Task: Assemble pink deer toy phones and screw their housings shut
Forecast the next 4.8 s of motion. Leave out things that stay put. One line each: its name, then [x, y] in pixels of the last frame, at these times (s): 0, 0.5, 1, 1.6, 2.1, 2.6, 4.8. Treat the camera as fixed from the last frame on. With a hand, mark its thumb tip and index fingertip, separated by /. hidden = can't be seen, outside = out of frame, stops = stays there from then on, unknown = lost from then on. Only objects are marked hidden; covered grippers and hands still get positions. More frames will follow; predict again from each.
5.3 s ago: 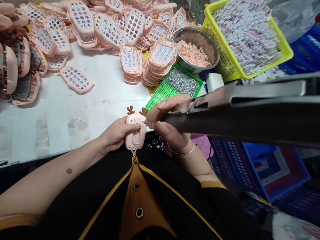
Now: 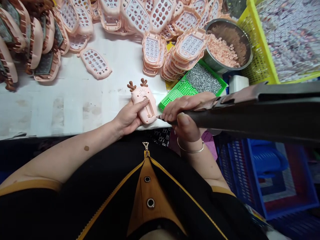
pink deer toy phone: [144, 105] [143, 103] [143, 103] [143, 103] [142, 102] [142, 104] [67, 143]
dark electric screwdriver: [245, 115] [289, 131] [295, 114] [294, 112] [273, 133] [232, 137] hidden
left hand: [150, 99]/[147, 92] [148, 99]/[145, 89] [147, 98]/[145, 89] [146, 98]/[144, 90] [146, 96]/[140, 88] [146, 98]/[141, 92] [53, 151]/[58, 126]
right hand: [175, 114]/[174, 109] [240, 128]/[256, 110] [234, 103]/[246, 96] [230, 101]/[241, 83] [177, 125]/[180, 107] [168, 129]/[170, 125] [114, 175]/[112, 144]

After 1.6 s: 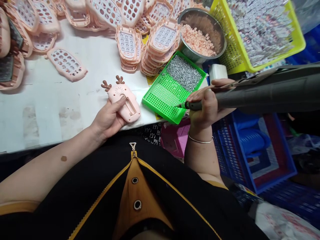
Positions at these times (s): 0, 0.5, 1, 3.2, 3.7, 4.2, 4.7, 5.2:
pink deer toy phone: [124, 103] [123, 102] [124, 103] [27, 158] [28, 168] outside hidden hidden
dark electric screwdriver: [258, 95] [239, 116] [207, 119] hidden hidden hidden hidden hidden
left hand: [126, 97]/[124, 89] [126, 95]/[120, 88] [127, 97]/[121, 92] [4, 172]/[16, 140] [13, 201]/[8, 163] outside outside outside
right hand: [203, 91]/[212, 73] [156, 121]/[158, 102] [138, 127]/[145, 122] [88, 185]/[78, 152] [51, 186]/[45, 156] [95, 151]/[91, 135] [100, 131]/[105, 126] [96, 129]/[101, 129]

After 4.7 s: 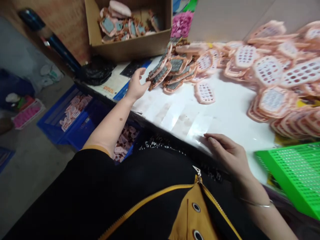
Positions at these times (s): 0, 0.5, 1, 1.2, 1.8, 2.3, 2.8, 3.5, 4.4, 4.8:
pink antlered back housing with circuit board: [159, 67] [156, 60] [222, 109] [234, 104] [219, 100] [216, 99] [215, 97] [221, 101] [239, 106] [238, 112]
pink front housing with keypad: [273, 101] [273, 101] [273, 101] [273, 101] [276, 93] [243, 100] [224, 104] [227, 118] [222, 113] [219, 118]
left hand: [153, 83]/[147, 69] [154, 66]/[153, 55] [205, 117]/[219, 107] [214, 98]/[212, 91] [212, 85]/[218, 92] [211, 82]/[223, 92] [210, 76]/[221, 88] [225, 85]/[224, 97] [256, 111]/[235, 105] [237, 103]/[228, 106]
right hand: [208, 139]/[205, 137] [210, 137]/[203, 137] [233, 112]/[218, 112] [240, 111]/[223, 112] [263, 98]/[257, 107] [241, 115]/[231, 117] [228, 123]/[246, 110] [250, 120]/[221, 111] [217, 120]/[218, 110] [226, 126]/[208, 118]

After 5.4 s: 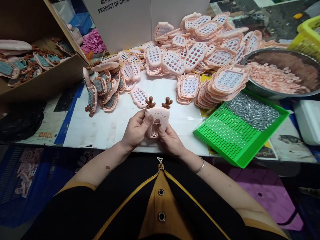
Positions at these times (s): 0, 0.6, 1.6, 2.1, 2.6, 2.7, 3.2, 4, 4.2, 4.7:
pink antlered back housing with circuit board: [158, 122] [153, 128] [151, 121] [151, 117] [190, 140] [190, 139] [189, 138] [183, 139] [183, 140] [181, 142]
pink front housing with keypad: [158, 124] [153, 130] [151, 123] [151, 119] [189, 142] [189, 141] [189, 140] [182, 140] [183, 142] [181, 143]
left hand: [155, 115]/[156, 112] [153, 132]/[155, 123] [153, 127]/[154, 120] [153, 108]/[157, 107] [196, 138]/[201, 133] [198, 137]/[202, 133] [199, 135]/[199, 133] [191, 136]/[192, 131] [190, 140]/[191, 134] [191, 141]/[191, 133]
right hand: [159, 127]/[152, 121] [157, 129]/[157, 125] [160, 127]/[166, 114] [157, 141]/[157, 135] outside outside outside outside outside [250, 146]/[241, 118]

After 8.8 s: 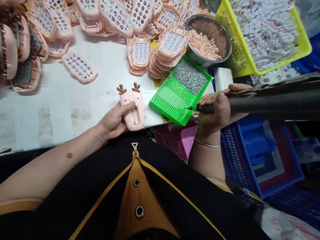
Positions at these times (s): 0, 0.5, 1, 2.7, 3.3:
dark electric screwdriver: [262, 102] [260, 100] [244, 113] [258, 96] [258, 93]
pink front housing with keypad: [133, 112] [132, 109] [131, 108] stops
left hand: [138, 103]/[138, 98] [136, 100]/[137, 96] [132, 98]/[130, 91] [131, 94]/[129, 88] [130, 93]/[128, 89]
right hand: [217, 95]/[229, 88] [212, 94]/[222, 88] [210, 107]/[200, 94] [216, 92]/[220, 87] [210, 91]/[220, 84]

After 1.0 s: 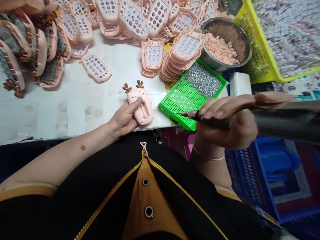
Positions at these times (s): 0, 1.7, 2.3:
dark electric screwdriver: [265, 120] [282, 104] [283, 100]
right hand: [225, 111]/[214, 97] [233, 96]/[237, 92] [226, 95]/[238, 89]

